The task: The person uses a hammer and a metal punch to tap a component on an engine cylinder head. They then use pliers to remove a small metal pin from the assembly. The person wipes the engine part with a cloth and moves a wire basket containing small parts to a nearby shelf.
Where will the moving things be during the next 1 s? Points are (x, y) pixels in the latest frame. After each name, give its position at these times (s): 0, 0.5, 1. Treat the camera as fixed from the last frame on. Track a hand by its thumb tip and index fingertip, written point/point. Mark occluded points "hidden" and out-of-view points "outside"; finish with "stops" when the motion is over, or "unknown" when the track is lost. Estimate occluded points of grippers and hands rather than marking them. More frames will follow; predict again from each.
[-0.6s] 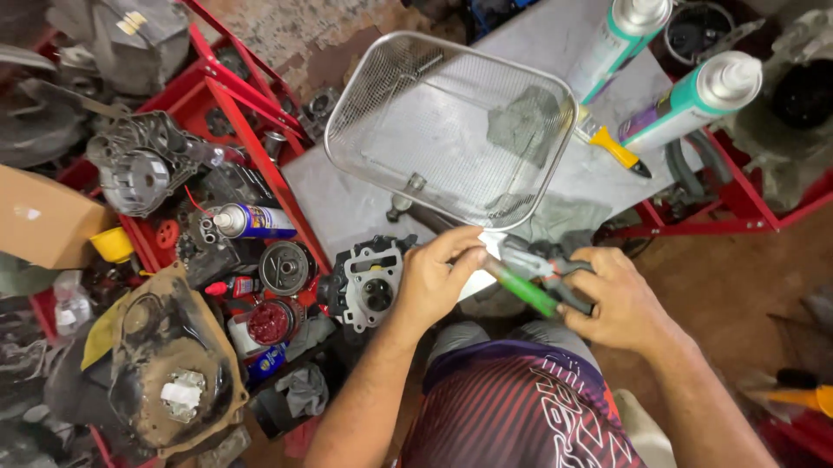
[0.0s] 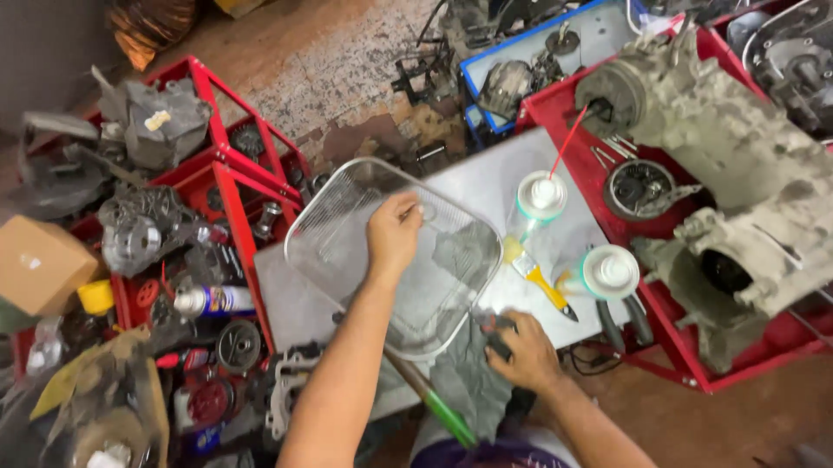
small metal ring clip: (427, 212) (522, 38) hidden
left hand: (418, 209)/(417, 196) (508, 51)/(497, 42) (385, 142)/(382, 120)
right hand: (489, 349)/(492, 326) (503, 352)/(512, 335) (489, 337)/(502, 323)

